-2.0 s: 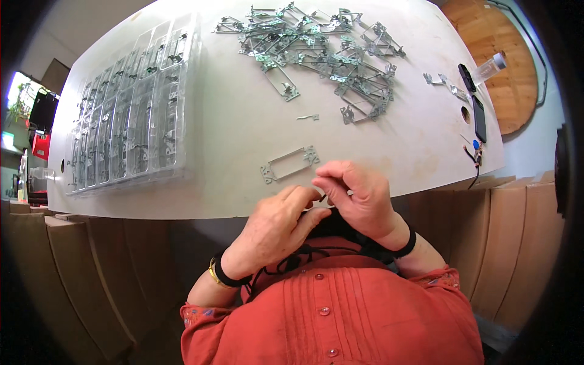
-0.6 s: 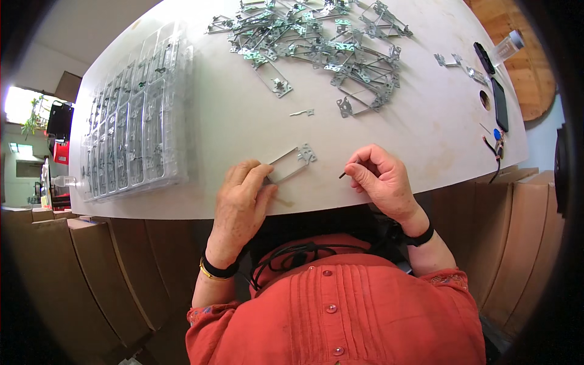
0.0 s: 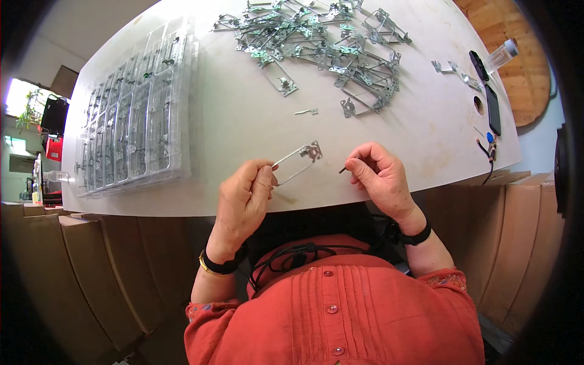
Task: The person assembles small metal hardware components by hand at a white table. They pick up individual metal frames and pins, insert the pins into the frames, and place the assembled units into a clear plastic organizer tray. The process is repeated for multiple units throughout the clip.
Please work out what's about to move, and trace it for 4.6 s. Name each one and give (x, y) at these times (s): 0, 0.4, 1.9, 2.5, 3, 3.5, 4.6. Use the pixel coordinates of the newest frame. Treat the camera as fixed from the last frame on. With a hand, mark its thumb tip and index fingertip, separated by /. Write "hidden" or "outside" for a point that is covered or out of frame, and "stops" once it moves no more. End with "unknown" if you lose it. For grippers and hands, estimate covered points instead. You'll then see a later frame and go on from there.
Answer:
thin dark metal pin: (344, 169) (338, 155) (329, 156) stops
left hand: (268, 170)/(274, 168) (272, 163)/(273, 161) (271, 163)/(277, 158) stops
right hand: (348, 162)/(351, 164) (340, 155)/(343, 150) (321, 158)/(330, 153) (326, 155)/(326, 148) (326, 154)/(328, 143) (326, 154)/(327, 148) (323, 156)/(328, 151)

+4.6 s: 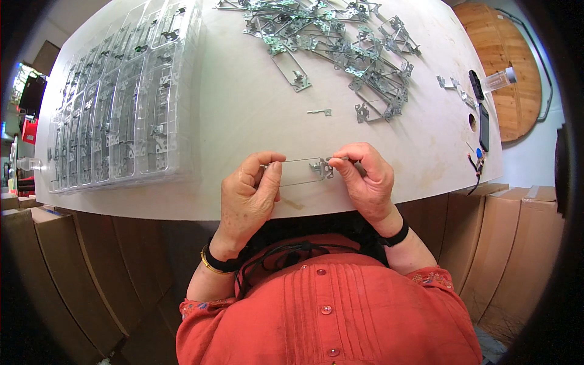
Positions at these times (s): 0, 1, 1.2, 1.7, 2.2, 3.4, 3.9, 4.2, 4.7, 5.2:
right hand: (333, 160)/(339, 156) (334, 160)/(337, 155) (334, 159)/(337, 154) (340, 159)/(341, 151) (330, 166)/(332, 158) (328, 166)/(334, 159) stops

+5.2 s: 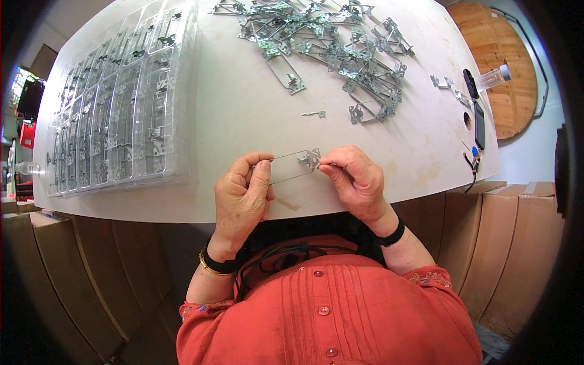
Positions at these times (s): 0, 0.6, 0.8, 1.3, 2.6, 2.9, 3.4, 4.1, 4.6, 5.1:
rectangular metal frame with end plates: (287, 167) (287, 167) (288, 168) (294, 169) (293, 168) (294, 163) (302, 156) (305, 163) (307, 168) (307, 168)
thin dark metal pin: (327, 165) (327, 165) (333, 164) (334, 169) hidden hidden (328, 182) (348, 152) (335, 145) (335, 145)
left hand: (265, 162)/(271, 159) (265, 162)/(271, 159) (267, 162)/(272, 158) (274, 156)/(269, 150) (300, 166)/(283, 182) (303, 161)/(279, 169) (311, 166)/(282, 165) (303, 176)/(296, 155) (304, 181)/(301, 156) (303, 182)/(301, 156)
right hand: (319, 169)/(327, 162) (319, 169)/(327, 163) (332, 163)/(336, 158) (327, 166)/(332, 167) (313, 177)/(321, 180) (304, 184)/(313, 188) (328, 179)/(331, 177) (349, 155)/(348, 147) (336, 143)/(339, 141) (333, 146)/(338, 144)

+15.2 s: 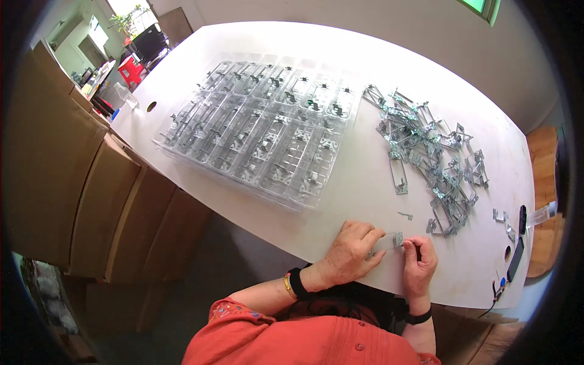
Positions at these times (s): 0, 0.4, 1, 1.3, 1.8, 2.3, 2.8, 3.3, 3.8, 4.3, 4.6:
thin dark metal pin: (406, 244) (406, 242) (407, 242) (406, 243) (406, 243) (408, 244) (410, 244) (410, 244) (412, 248) (425, 265) (427, 263)
left hand: (381, 252)/(384, 233) (382, 252)/(384, 233) (383, 252)/(384, 232) (384, 252)/(385, 233) (384, 252)/(385, 233) (384, 252)/(385, 233) (386, 253)/(386, 234) (386, 252)/(387, 233) (384, 250)/(383, 232) (371, 254)/(375, 234) (365, 253)/(366, 242)
right hand: (406, 242)/(408, 244) (407, 241)/(409, 242) (407, 241)/(408, 241) (407, 242)/(408, 242) (408, 243)/(408, 243) (409, 242)/(411, 245) (411, 243)/(412, 245) (415, 240)/(415, 242) (418, 241)/(418, 244) (431, 256)/(431, 260) (435, 254)/(434, 258)

